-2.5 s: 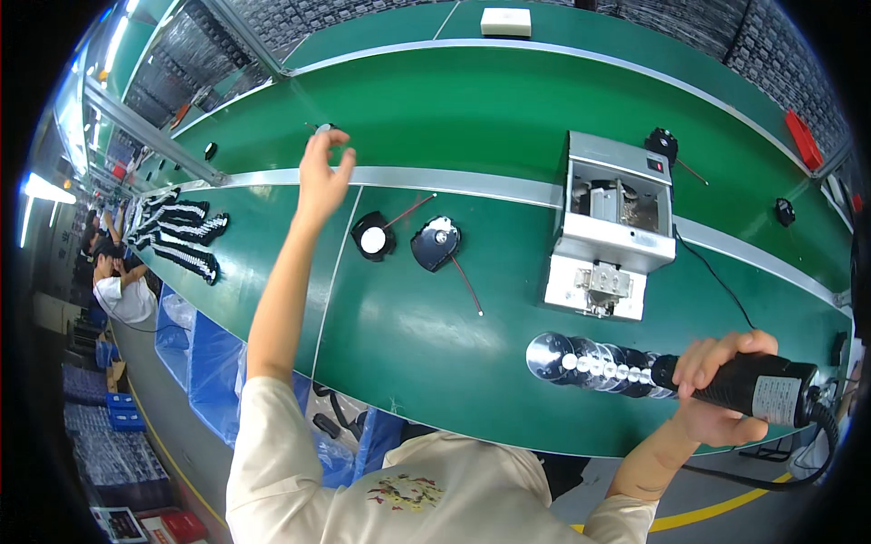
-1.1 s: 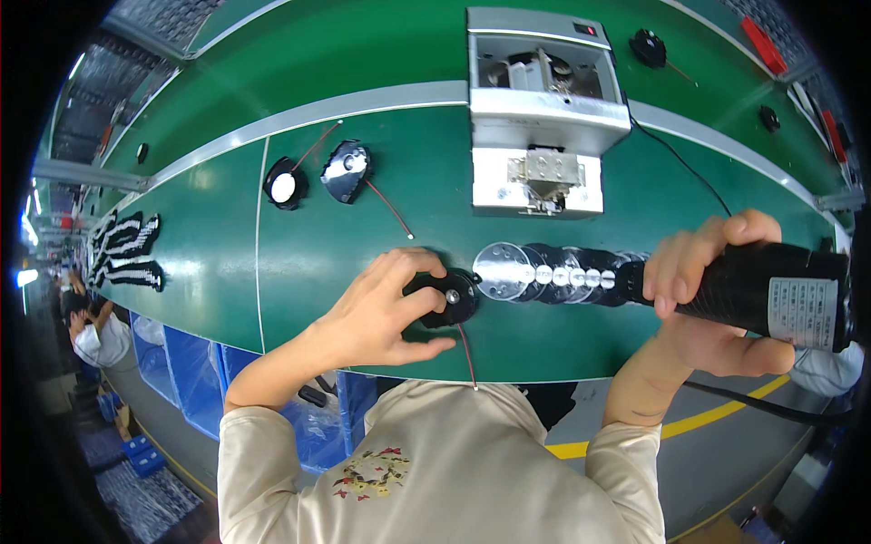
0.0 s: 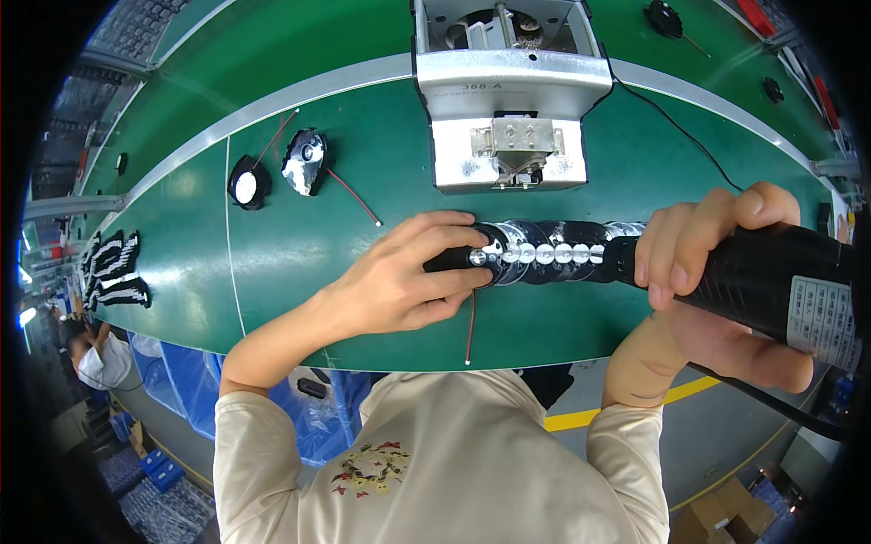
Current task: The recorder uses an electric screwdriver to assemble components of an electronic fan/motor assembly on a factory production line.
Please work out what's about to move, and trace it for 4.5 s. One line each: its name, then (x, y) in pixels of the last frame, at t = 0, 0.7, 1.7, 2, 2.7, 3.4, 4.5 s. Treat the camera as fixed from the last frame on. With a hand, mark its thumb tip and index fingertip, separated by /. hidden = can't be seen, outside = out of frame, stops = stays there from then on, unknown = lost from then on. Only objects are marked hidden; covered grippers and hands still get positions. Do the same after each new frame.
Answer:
black electric screwdriver: (742, 279) (731, 263) (608, 116) (647, 135) (614, 219) (556, 254) (625, 271)
left hand: (456, 290)/(483, 276) (474, 290)/(490, 274) (479, 289)/(493, 279) (481, 290)/(496, 278) (480, 291)/(498, 276) (479, 290)/(495, 277) (482, 295)/(502, 277)
right hand: (787, 421)/(744, 175) (802, 431)/(747, 119) (793, 465)/outside unknown

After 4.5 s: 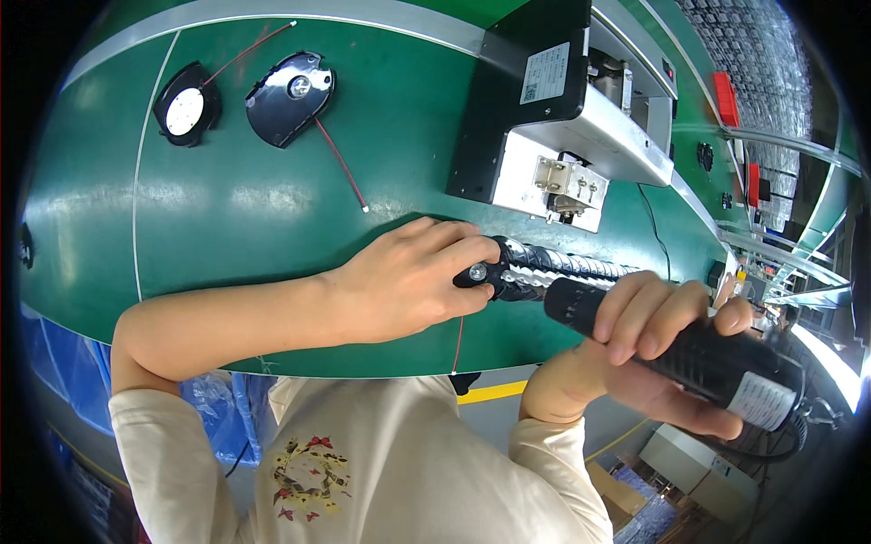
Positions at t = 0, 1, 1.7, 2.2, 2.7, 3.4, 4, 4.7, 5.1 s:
black electric screwdriver: (680, 347) (631, 397) (710, 374) (711, 367) (709, 343) (714, 355) (718, 354) (720, 358) (738, 335)
black blower fan with red wire: (474, 272) (474, 272) outside outside outside outside hidden hidden hidden
black blower fan with red wire: hidden hidden hidden hidden hidden (418, 270) (513, 291) (523, 281) (514, 278)
black blower fan with shiny cover: (290, 99) (290, 99) (290, 99) (225, 88) stops
left hand: (457, 303)/(483, 289) (452, 318)/(478, 296) (374, 31)/outside (233, 132)/(215, 98) unknown
right hand: (723, 451)/(739, 310) (575, 373)/(645, 351) (699, 389)/(762, 318) (690, 370)/(749, 305) (689, 340)/(734, 287) (694, 347)/(740, 282) (700, 345)/(750, 272) (698, 362)/(753, 285) (744, 336)/(793, 246)

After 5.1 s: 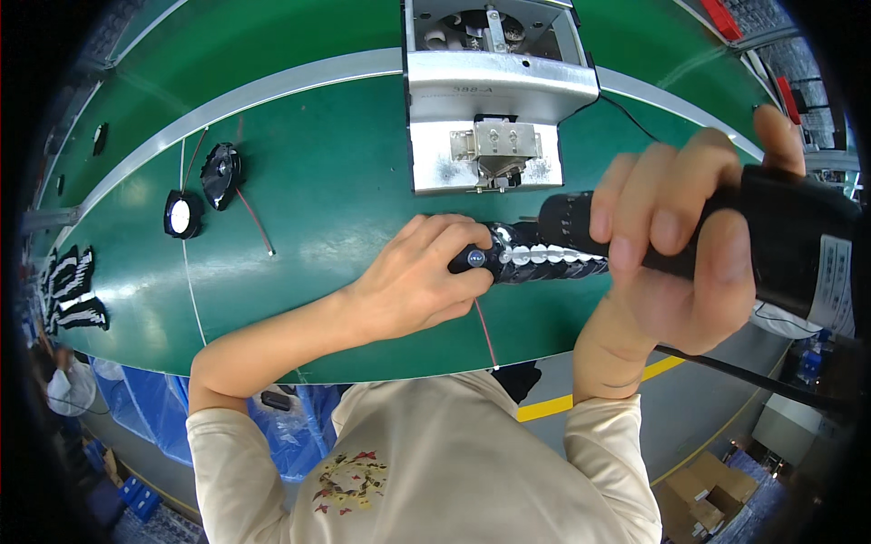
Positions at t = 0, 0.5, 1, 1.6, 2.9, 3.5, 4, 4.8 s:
black electric screwdriver: (721, 238) (670, 130) (634, 221) (626, 215) (632, 125) (582, 321) (597, 345) (734, 314)
black blower fan with red wire: (470, 257) (464, 265) (476, 271) (482, 272) (495, 270) (503, 269) (495, 258) (324, 11)
black blower fan with red wire: (99, 137) (99, 137) hidden hidden hidden hidden hidden (174, 64)
left hand: (467, 296)/(474, 283) (450, 299)/(462, 291) (458, 301)/(475, 290) (457, 300)/(476, 290) (456, 299)/(476, 288) (462, 303)/(476, 292) (455, 305)/(476, 289) (195, 67)/(176, 69)
right hand: (728, 233)/(745, 61) (678, 109)/outside (654, 235)/(694, 93) (622, 231)/(664, 100) (618, 126)/outside (538, 330)/(620, 272) (504, 332)/(580, 274) (680, 311)/(765, 224)

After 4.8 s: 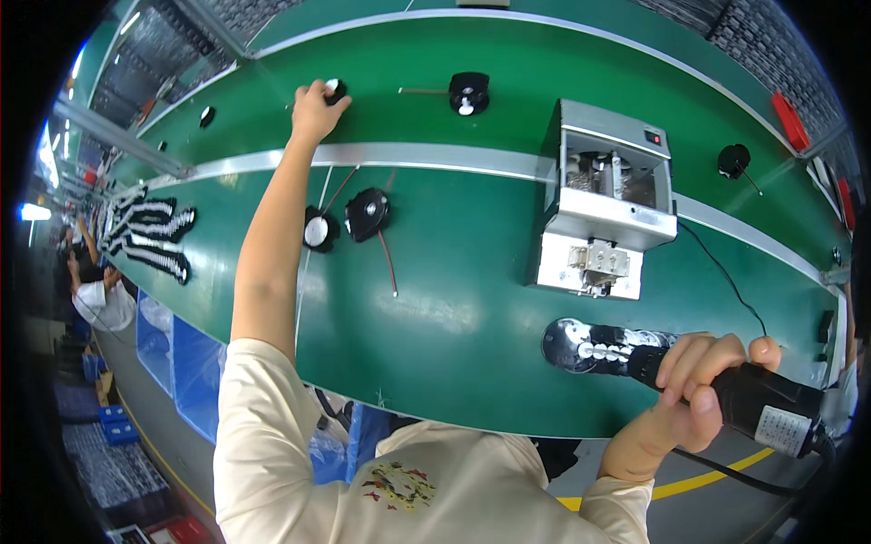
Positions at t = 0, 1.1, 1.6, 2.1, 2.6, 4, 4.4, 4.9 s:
black electric screwdriver: (735, 394) (734, 392) (736, 395) (737, 356) (713, 269) (670, 360) (691, 335) (687, 318)
black blower fan with red wire: (333, 91) (509, 339) (564, 342) (568, 344) (554, 347) stops
left hand: (347, 101)/(328, 94) (476, 357)/(496, 354) (533, 364)/(565, 361) (548, 368)/(562, 364) (540, 374)/(555, 369) stops
right hand: (699, 390)/(766, 333) (691, 388)/(752, 315) (689, 391)/(751, 315) (735, 379)/(775, 264) (679, 252)/(700, 172) (602, 346)/(652, 313) (658, 334)/(702, 266) (670, 318)/(707, 240)

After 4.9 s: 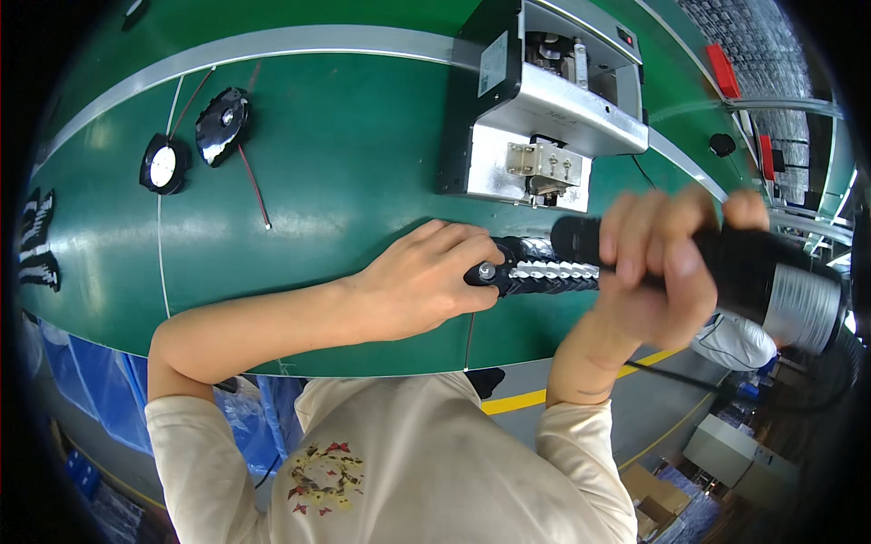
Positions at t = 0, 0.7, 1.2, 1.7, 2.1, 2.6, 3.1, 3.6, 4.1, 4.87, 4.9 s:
black electric screwdriver: (708, 265) (724, 208) (652, 324) (636, 379) (734, 382) (731, 337) (721, 337) (726, 314) (685, 305) (593, 240) (583, 226)
black blower fan with red wire: (483, 271) (485, 270) (484, 271) (486, 274) (497, 287) (363, 136) outside stops
black blower fan with red wire: (136, 12) (136, 12) (136, 12) (136, 12) (136, 12) (136, 12) (136, 12) outside outside (349, 278) (349, 275)
left hand: (466, 302)/(485, 295) (463, 300)/(484, 294) (470, 305)/(486, 295) (463, 315)/(486, 302) (452, 304)/(484, 267) (310, 170)/(339, 90) outside outside outside (314, 310)/(328, 303) (314, 308)/(326, 301)
right hand: (681, 259)/(742, 179) (692, 186)/(726, 106) (613, 321)/(672, 283) (551, 343)/(588, 341) (696, 390)/(774, 348) (694, 340)/(747, 287) (708, 377)/(736, 274) (706, 352)/(719, 255) (607, 298)/(670, 226) (517, 197)/(643, 119) (510, 190)/(633, 114)

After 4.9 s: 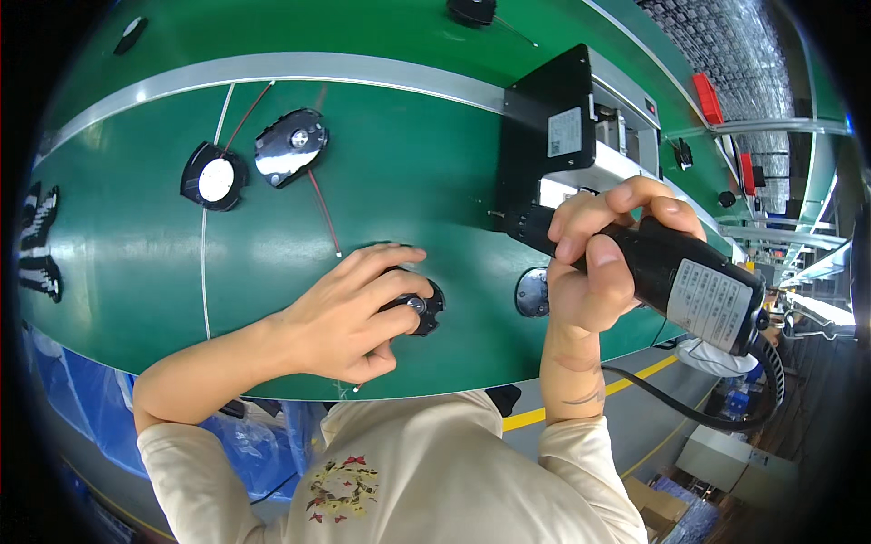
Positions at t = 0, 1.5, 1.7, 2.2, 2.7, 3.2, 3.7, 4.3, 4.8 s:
black electric screwdriver: (646, 267) (769, 298) (746, 317) (728, 334) (720, 313) (719, 241) (690, 297) (678, 320) (720, 236)
black blower fan with red wire: (408, 303) (557, 333) (572, 321) (553, 297) (541, 295) (518, 292) stops
left hand: (378, 334)/(399, 327) (482, 321)/(509, 307) (504, 323)/(528, 313) (514, 325)/(543, 313) (516, 321)/(532, 315) (504, 318)/(521, 312) stops
right hand: (600, 242)/(677, 196) (787, 299)/(807, 276) (754, 319)/(783, 290) (723, 355)/(766, 317) (708, 335)/(742, 283) (721, 232)/(740, 169) (668, 305)/(701, 249) (609, 314)/(656, 276) (703, 233)/(730, 177)

